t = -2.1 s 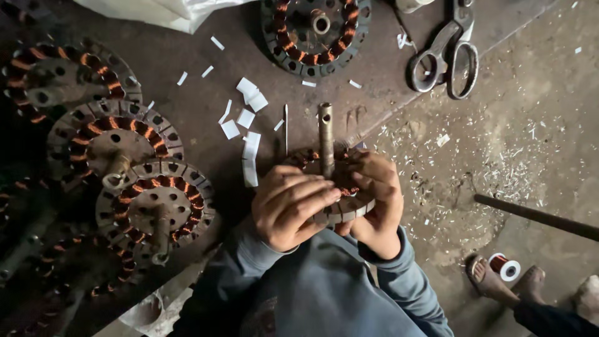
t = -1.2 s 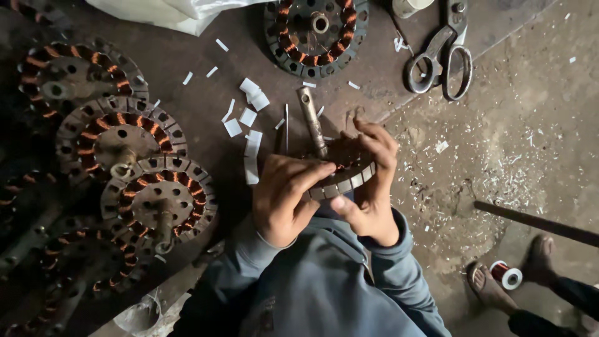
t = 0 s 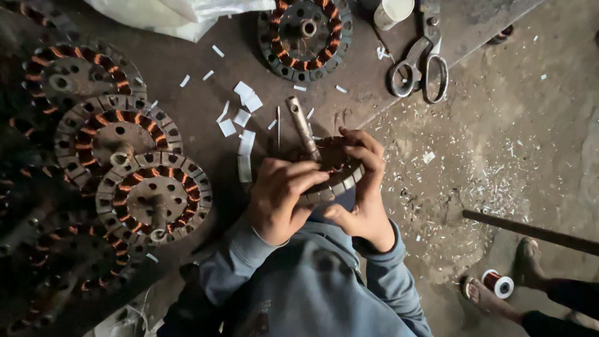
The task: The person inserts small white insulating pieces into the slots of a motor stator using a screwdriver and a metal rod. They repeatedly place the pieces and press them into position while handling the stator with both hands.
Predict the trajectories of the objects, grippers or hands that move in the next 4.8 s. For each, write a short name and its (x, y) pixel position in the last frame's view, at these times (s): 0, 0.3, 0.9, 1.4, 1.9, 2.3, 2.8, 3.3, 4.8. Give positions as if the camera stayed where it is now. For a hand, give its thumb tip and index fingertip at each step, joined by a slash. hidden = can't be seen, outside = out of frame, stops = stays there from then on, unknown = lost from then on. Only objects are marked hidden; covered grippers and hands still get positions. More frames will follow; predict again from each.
copper-wound motor stator with shaft: (325, 169) (326, 176) (339, 167) (341, 163) (332, 146) (318, 142) (319, 147) (320, 149) (326, 155)
blue-handled screwdriver: (279, 136) (279, 136) (279, 136) (279, 136) (279, 136) (309, 172) (342, 212) (351, 182) (346, 180)
left hand: (319, 196)/(321, 171) (334, 207)/(327, 178) (344, 197)/(340, 164) (350, 193)/(346, 159) (348, 161)/(339, 136) (322, 161)/(317, 121) (326, 166)/(322, 133) (328, 169)/(318, 133) (332, 172)/(323, 145)
right hand: (326, 210)/(353, 146) (334, 214)/(357, 161) (357, 198)/(371, 152) (364, 197)/(374, 144) (338, 185)/(355, 168) (281, 190)/(293, 176) (341, 236)/(334, 224) (362, 203)/(356, 177) (355, 208)/(351, 178)

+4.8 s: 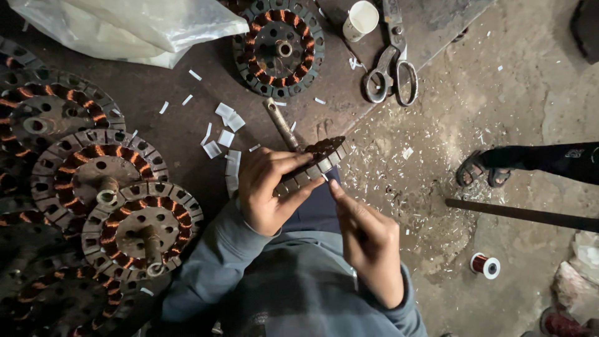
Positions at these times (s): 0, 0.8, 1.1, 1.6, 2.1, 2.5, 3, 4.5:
copper-wound motor stator with shaft: (311, 165) (314, 168) (318, 171) (322, 178) (323, 181) (322, 180) (326, 166) (311, 154)
blue-handled screwdriver: (333, 187) (334, 193) (332, 191) hidden hidden hidden (352, 194) (305, 236)
left hand: (318, 180)/(307, 155) (317, 190)/(314, 163) (318, 200)/(317, 169) (331, 206)/(325, 179) (331, 209)/(326, 184) (331, 212)/(327, 185) (332, 194)/(327, 159) (324, 170)/(312, 141)
right hand: (343, 211)/(337, 183) (346, 214)/(338, 204) (346, 221)/(342, 200) (368, 226)/(357, 210) (366, 229)/(366, 218) (368, 223)/(360, 215) (364, 226)/(373, 210) (342, 164)/(382, 160)

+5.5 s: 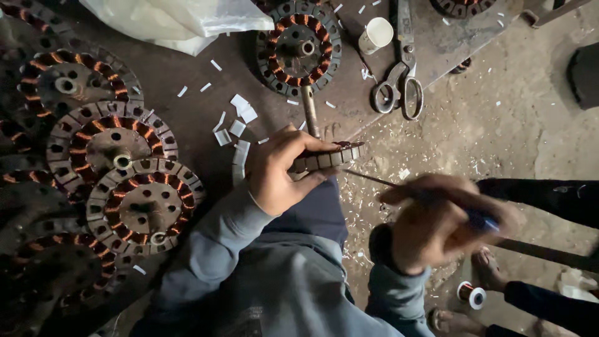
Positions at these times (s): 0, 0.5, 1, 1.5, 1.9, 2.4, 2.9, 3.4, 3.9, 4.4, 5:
copper-wound motor stator with shaft: (323, 156) (321, 157) (321, 157) (326, 168) (326, 170) (319, 167) (320, 167) (317, 165) (312, 152) (305, 128) (295, 127)
blue-handled screwdriver: (421, 198) (419, 166) (348, 211) (398, 217) (285, 228) (402, 219) (388, 202) (319, 186) (415, 213) (327, 204) (290, 177)
left hand: (333, 171)/(329, 149) (327, 171)/(324, 149) (331, 169)/(329, 149) (326, 186)/(329, 164) (325, 186)/(328, 162) (321, 185)/(320, 157) (319, 185)/(322, 159) (320, 182)/(318, 159) (322, 165)/(311, 142) (310, 133)/(297, 111) (255, 151)/(245, 120)
right hand: (452, 215)/(480, 193) (444, 165)/(445, 161) (324, 195)/(342, 183) (402, 245)/(416, 222) (283, 254)/(281, 238) (406, 255)/(416, 235) (365, 214)/(388, 201) (283, 225)/(291, 206) (418, 226)/(416, 217) (318, 200)/(324, 194) (279, 174)/(290, 162)

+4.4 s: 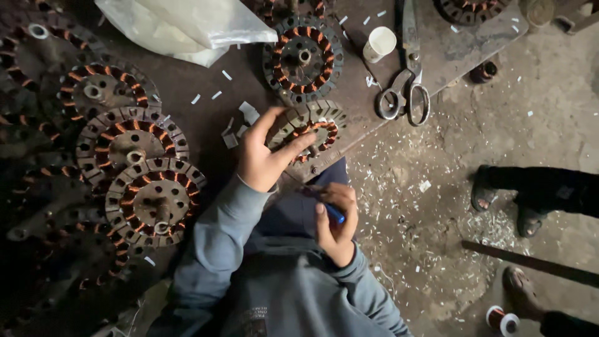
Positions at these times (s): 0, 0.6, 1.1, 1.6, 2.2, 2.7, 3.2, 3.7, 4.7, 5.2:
copper-wound motor stator with shaft: (307, 133) (296, 131) (296, 131) (296, 131) (296, 131) (296, 131) (296, 131) (296, 131) (314, 147) (317, 151)
blue-handled screwdriver: (326, 206) (290, 176) (294, 182) stops
large metal scissors: (410, 71) (410, 71) (411, 67) (417, 102) (309, 204) (317, 206) (416, 64) (410, 66) stops
small white insulating piece: hidden hidden (246, 182) (249, 184) (294, 174) (286, 179) (277, 159) (297, 165) (331, 159) (332, 165)
left hand: (311, 137)/(299, 117) (257, 153)/(248, 124) (245, 191)/(247, 170) (250, 190)/(246, 177) (284, 190)/(280, 170) (286, 193)/(282, 176) (273, 169)/(273, 154) (290, 173)/(296, 159) (314, 165)/(312, 133) (319, 164)/(317, 141)
right hand: (321, 204)/(327, 198) (284, 177)/(293, 165) (388, 92)/(406, 85) (404, 131)/(404, 142) (295, 242)/(310, 206) (313, 223)/(325, 224) (405, 91)/(424, 91) (312, 169)/(294, 158) (347, 171)/(335, 160) (343, 167)/(343, 165)

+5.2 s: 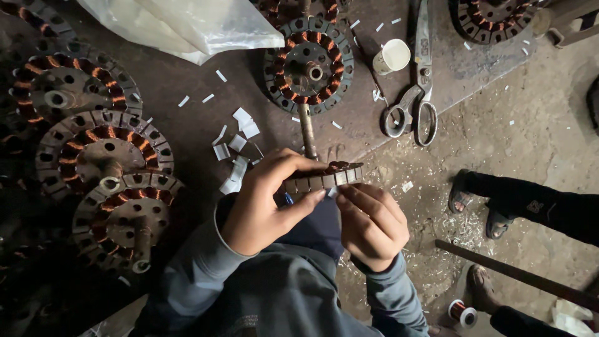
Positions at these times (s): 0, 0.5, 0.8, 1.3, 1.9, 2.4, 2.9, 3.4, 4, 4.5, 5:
copper-wound motor stator with shaft: (318, 177) (321, 177) (320, 176) (324, 177) (325, 178) (329, 182) (327, 175) (327, 177) (327, 188) (322, 196) (315, 214)
left hand: (320, 192)/(320, 168) (321, 193)/(322, 169) (320, 191)/(322, 167) (323, 193)/(330, 165) (325, 194)/(330, 169) (327, 198)/(335, 170) (318, 192)/(335, 162) (314, 197)/(336, 166) (307, 206)/(334, 179) (324, 222)/(324, 190) (319, 247)/(320, 217)
right hand: (344, 194)/(345, 195) (351, 195)/(355, 193) (343, 195)/(342, 192) (355, 201)/(349, 190) (357, 199)/(350, 190) (351, 211)/(352, 204) (345, 194)/(339, 185) (355, 207)/(345, 194) (348, 217)/(341, 205) (336, 227)/(370, 197) (314, 250)/(344, 223)

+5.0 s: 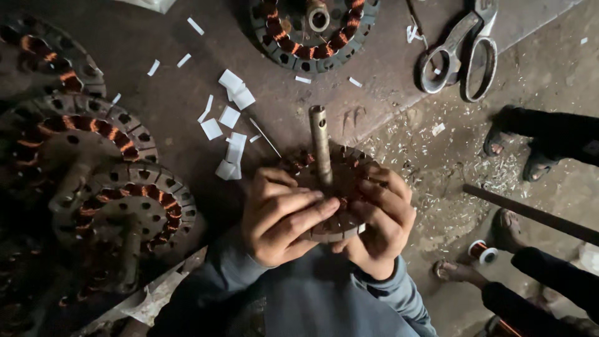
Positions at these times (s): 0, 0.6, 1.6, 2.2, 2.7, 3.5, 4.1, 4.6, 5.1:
copper-wound motor stator with shaft: (328, 194) (334, 157) (344, 119) (345, 117) (335, 135) (347, 125) (323, 119) (339, 113) (287, 118)
small white insulating piece: hidden hidden hidden hidden (395, 158) (384, 147) (402, 85) (376, 82) (352, 79)
left hand: (333, 229)/(332, 202) (326, 176)/(324, 142) (345, 142)/(342, 107) (346, 141)/(333, 112) (348, 153)/(340, 121) (335, 175)/(345, 143) (305, 133)/(322, 111) (323, 149)/(347, 119) (289, 130)/(281, 107)
right hand: (327, 232)/(362, 203) (361, 171)/(402, 133) (365, 129)/(376, 118) (362, 135)/(373, 129) (407, 152)/(411, 144) (404, 135)/(405, 129) (409, 83)/(413, 70) (376, 94)/(379, 68) (378, 115)/(381, 106)

